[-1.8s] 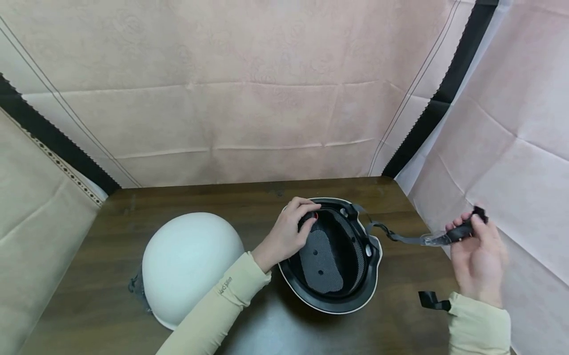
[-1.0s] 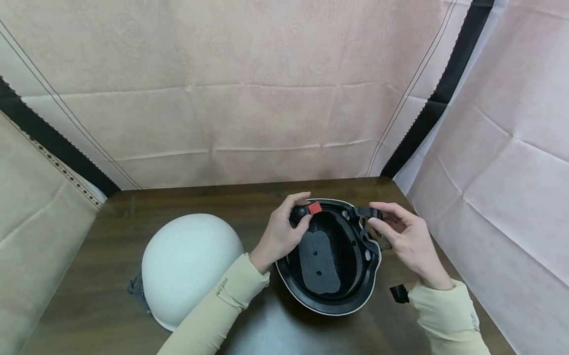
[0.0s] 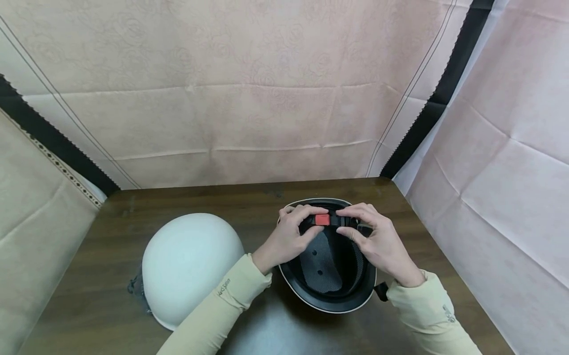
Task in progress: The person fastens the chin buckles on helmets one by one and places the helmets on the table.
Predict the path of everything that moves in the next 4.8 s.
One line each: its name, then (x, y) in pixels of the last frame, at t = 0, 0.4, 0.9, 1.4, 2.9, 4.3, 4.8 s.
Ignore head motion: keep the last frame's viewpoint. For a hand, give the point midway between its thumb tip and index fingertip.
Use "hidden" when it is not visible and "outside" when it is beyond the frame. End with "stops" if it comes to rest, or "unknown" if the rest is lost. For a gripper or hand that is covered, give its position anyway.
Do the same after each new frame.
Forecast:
left hand: (323, 220) (324, 223) (325, 221) (326, 223) (298, 233) (304, 250) (296, 258)
right hand: (337, 223) (335, 225) (330, 221) (330, 224) (368, 237) (371, 239) (373, 241)

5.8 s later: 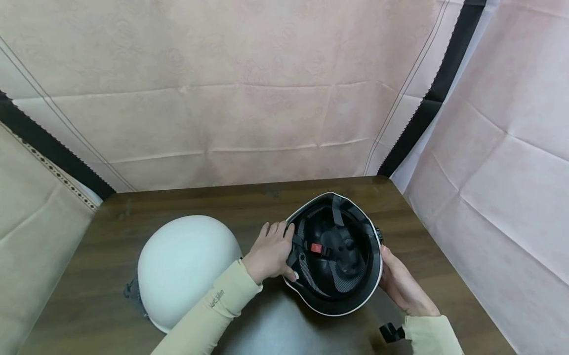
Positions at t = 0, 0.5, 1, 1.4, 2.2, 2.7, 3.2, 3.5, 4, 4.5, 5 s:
left hand: (294, 251) (299, 253) (318, 217) (357, 226) (353, 236) (349, 234) (344, 230) (338, 225) (329, 222) (329, 224) (334, 227)
right hand: (373, 242) (371, 243) (367, 244) (366, 244) (361, 243) (360, 242) (363, 237) (365, 236) stops

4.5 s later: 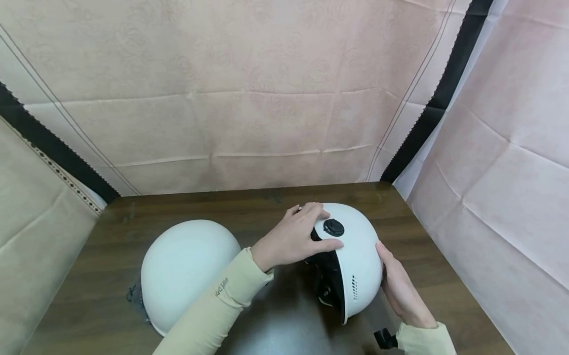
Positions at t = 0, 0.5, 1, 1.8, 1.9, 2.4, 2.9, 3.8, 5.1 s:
white helmet with black lining: (344, 261) (345, 261) (344, 260) (341, 260) (340, 260) (336, 262) (331, 260) (317, 260) (315, 260)
left hand: (334, 229) (339, 232) (338, 238) (336, 243) (338, 241) (338, 244) (337, 248) (307, 255) (299, 258)
right hand: (372, 239) (372, 238) (371, 242) (368, 244) (368, 243) (363, 241) (364, 235) (352, 246) (340, 248)

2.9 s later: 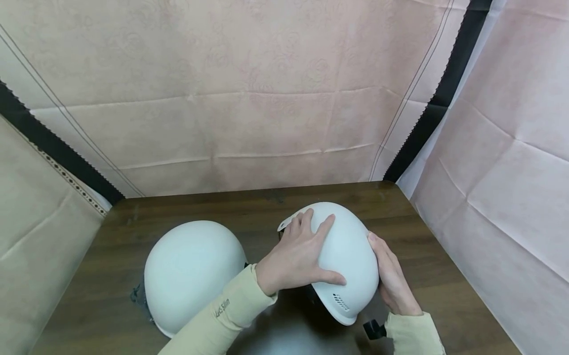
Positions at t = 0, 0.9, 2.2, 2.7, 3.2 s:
white helmet with black lining: (333, 259) (318, 260) stops
left hand: (338, 247) (308, 255) (300, 258) stops
right hand: (366, 235) (353, 245) (341, 248) stops

